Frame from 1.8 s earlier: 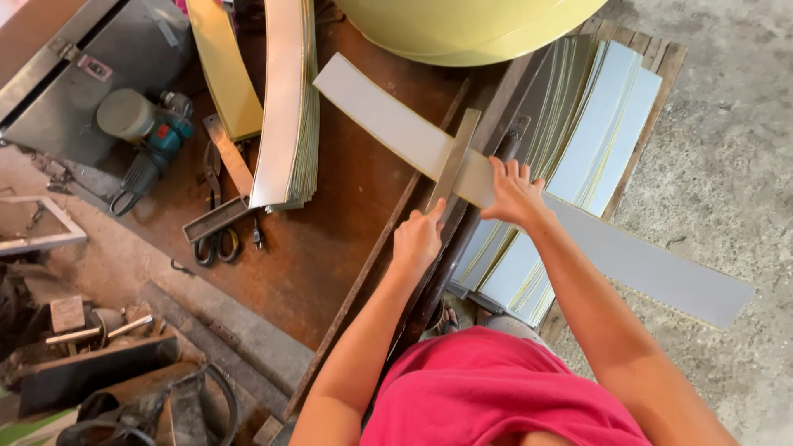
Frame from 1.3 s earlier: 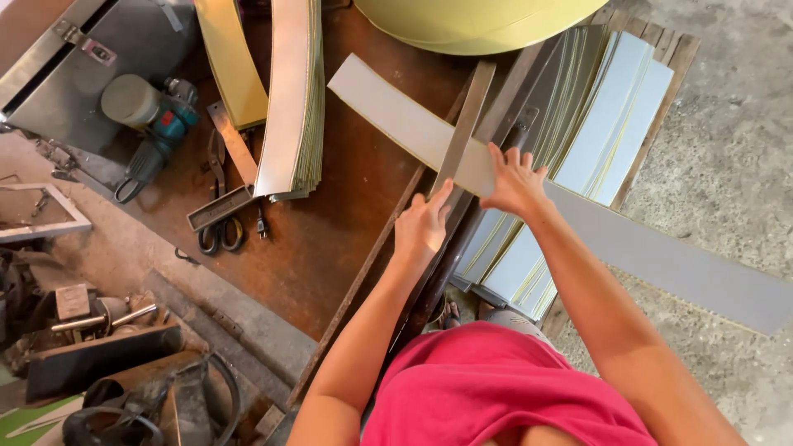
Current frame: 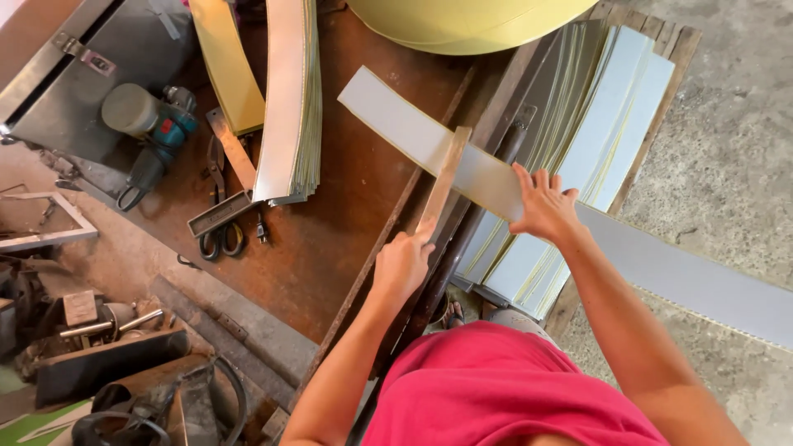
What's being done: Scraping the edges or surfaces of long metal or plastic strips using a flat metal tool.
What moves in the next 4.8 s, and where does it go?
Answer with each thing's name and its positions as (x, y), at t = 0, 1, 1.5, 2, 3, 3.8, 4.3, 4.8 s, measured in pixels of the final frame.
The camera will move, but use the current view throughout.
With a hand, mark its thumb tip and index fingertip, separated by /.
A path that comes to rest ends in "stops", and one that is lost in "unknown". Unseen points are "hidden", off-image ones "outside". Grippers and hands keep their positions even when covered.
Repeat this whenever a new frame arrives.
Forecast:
flat metal bar with dark handle: (439, 196) (441, 173) (432, 185) (450, 139) (412, 144) (378, 192) stops
curved grey metal strip: (582, 229) (561, 189) (558, 190) (592, 221) (592, 250) (459, 139) outside outside
left hand: (427, 241)/(432, 214) (429, 253)/(428, 224) (424, 263)/(424, 236) (442, 219)/(442, 190) (414, 192)/(411, 168) (523, 294)/(490, 225) (410, 242)/(412, 235) (406, 259)/(402, 241)
right hand: (518, 227)/(521, 159) (490, 190)/(504, 120) (486, 185)/(502, 119) (523, 221)/(532, 150) (553, 263)/(568, 191) (392, 121)/(403, 61) outside outside

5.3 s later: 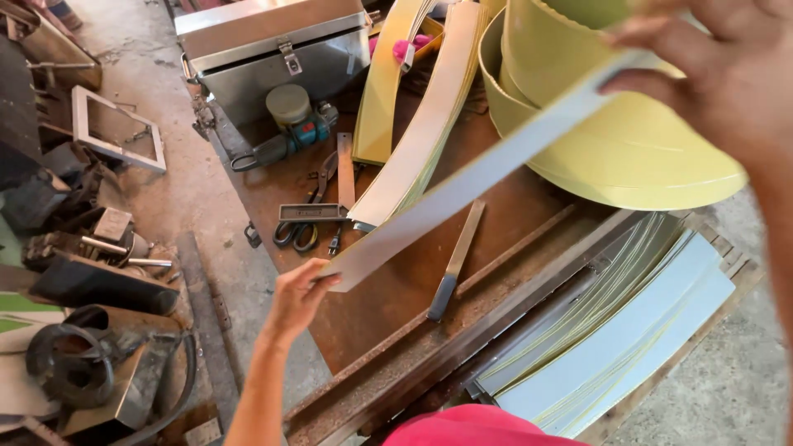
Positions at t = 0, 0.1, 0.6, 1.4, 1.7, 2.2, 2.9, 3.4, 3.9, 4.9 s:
curved grey metal strip: (520, 146) (520, 177) (564, 201) (449, 78) (432, 108) (432, 106) (411, 127) stops
curved grey metal strip: (613, 328) (613, 328) (613, 328) (613, 328) (613, 328) (613, 328) (613, 328) (613, 328) (611, 340) (681, 327)
left hand: (339, 278)/(342, 273) (308, 262)/(310, 256) (517, 320)/(514, 293) (397, 176)/(389, 172) (416, 186)/(381, 163) (407, 198)/(392, 170) (495, 233)/(492, 206) (528, 286)/(532, 259) (546, 288)/(551, 263) (530, 286)/(533, 261)
right hand: (612, 89)/(638, 36) (642, 118)/(655, 89) (562, 147)/(565, 151) (503, 239)/(504, 229) (499, 249)/(495, 241) (502, 248)/(498, 243) (518, 233)/(514, 222) (518, 398)/(526, 399) (513, 376)/(557, 404) (622, 413)/(607, 411)

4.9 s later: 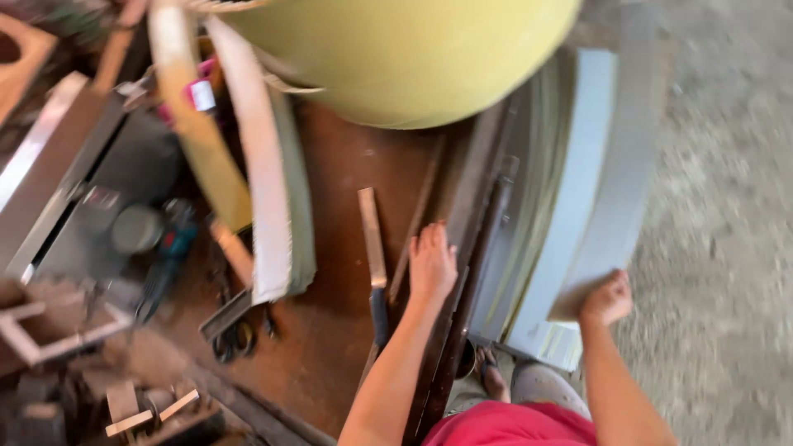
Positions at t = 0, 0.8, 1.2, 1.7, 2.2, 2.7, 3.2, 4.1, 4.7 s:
flat metal bar with dark handle: (375, 266) (367, 263) (372, 274) (369, 263) (355, 284) (405, 301) (414, 279) (413, 275) (428, 294)
curved grey metal strip: (626, 155) (373, 125) (168, 251) (252, 222) (279, 238) (297, 227) (295, 231) (305, 226) (305, 249)
left hand: (451, 246)/(437, 222) (391, 300)/(362, 282) (387, 294)/(365, 278) (385, 288)/(371, 278) (363, 308)/(358, 298) (408, 361)/(399, 338) (413, 357)/(408, 330) (415, 348)/(410, 322) (426, 349)/(424, 325)
right hand: (623, 272)/(612, 277) (517, 203)/(511, 209) (384, 247)/(390, 250) (453, 234)/(462, 207) (453, 259)/(450, 264) (455, 250)/(450, 253) (457, 256)/(455, 261) (471, 252)/(470, 257) (491, 273)/(488, 276)

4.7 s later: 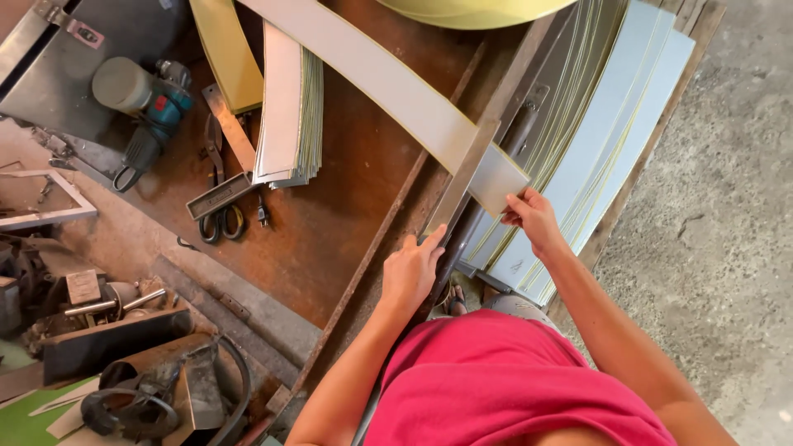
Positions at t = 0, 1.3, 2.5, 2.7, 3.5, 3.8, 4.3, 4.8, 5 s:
flat metal bar with dark handle: (455, 193) (451, 180) (456, 190) (456, 176) (455, 162) (458, 170) (469, 171) (460, 162) (468, 131)
curved grey metal strip: (378, 74) (369, 64) (382, 83) (388, 88) (399, 93) (401, 88) (414, 82) (418, 86) (433, 91)
left hand: (440, 246)/(444, 223) (437, 246)/(442, 217) (454, 245)/(452, 215) (456, 245)/(454, 214) (459, 228)/(455, 198) (454, 231)/(455, 201) (462, 224)/(460, 193) (451, 219)/(451, 189) (458, 210)/(458, 177)
right hand: (512, 194)/(507, 198) (467, 197)/(501, 136) (465, 202)/(486, 139) (469, 203)/(492, 138) (485, 202)/(502, 135) (483, 195)/(507, 129) (480, 175)/(499, 108) (482, 179)/(506, 109) (486, 182)/(516, 110)

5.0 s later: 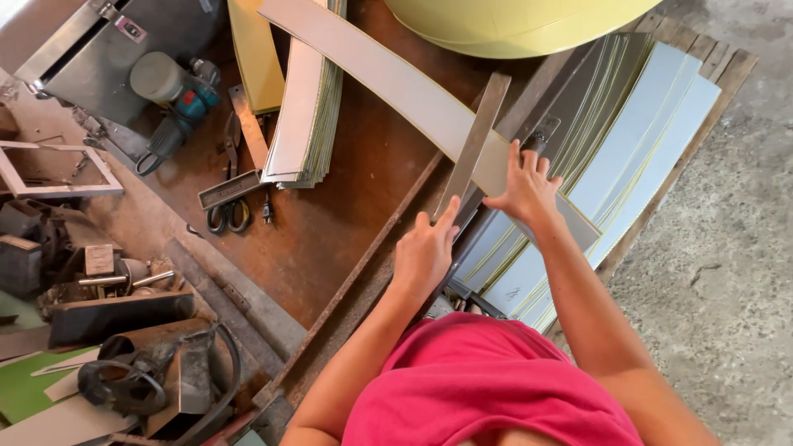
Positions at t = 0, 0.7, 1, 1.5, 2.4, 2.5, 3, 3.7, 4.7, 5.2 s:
flat metal bar with dark handle: (468, 157) (461, 185) (470, 157) (467, 166) (472, 151) (475, 145) (456, 170) (460, 187) (457, 196) (466, 173)
curved grey metal strip: (440, 118) (452, 138) (458, 140) (481, 159) (487, 166) (487, 159) (477, 173) (498, 184) (507, 195) (513, 194)
left hand: (454, 231)/(456, 200) (451, 238)/(454, 212) (457, 237)/(454, 206) (454, 241)/(454, 210) (460, 226)/(462, 195) (452, 225)/(459, 196) (443, 237)/(444, 207) (448, 245)/(451, 218) (445, 254)/(450, 225) (448, 248)/(450, 218)
right hand: (485, 207)/(518, 142) (489, 219)/(521, 154) (487, 215)/(518, 152) (506, 230)/(533, 163) (474, 204)/(505, 141) (477, 203)/(509, 138) (467, 213)/(497, 149) (484, 215)/(513, 152) (482, 221)/(506, 156) (474, 221)/(506, 157)

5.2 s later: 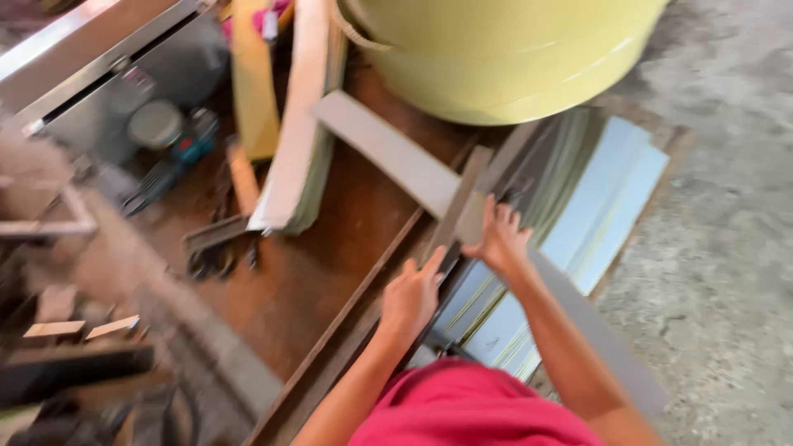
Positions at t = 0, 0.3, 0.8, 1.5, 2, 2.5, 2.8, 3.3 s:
flat metal bar with dark handle: (454, 213) (443, 237) (447, 236) (447, 227) (449, 230) (448, 230) (456, 211) (456, 217)
curved grey metal strip: (496, 235) (484, 238) (505, 254) (519, 262) (511, 259) (516, 264) (537, 280) (556, 302)
right hand: (460, 259)/(489, 202) (465, 263)/(493, 205) (471, 266)/(494, 207) (473, 267)/(495, 208) (471, 266)/(493, 205) (474, 269)/(498, 208) (493, 282)/(513, 218) (517, 307)/(537, 241)

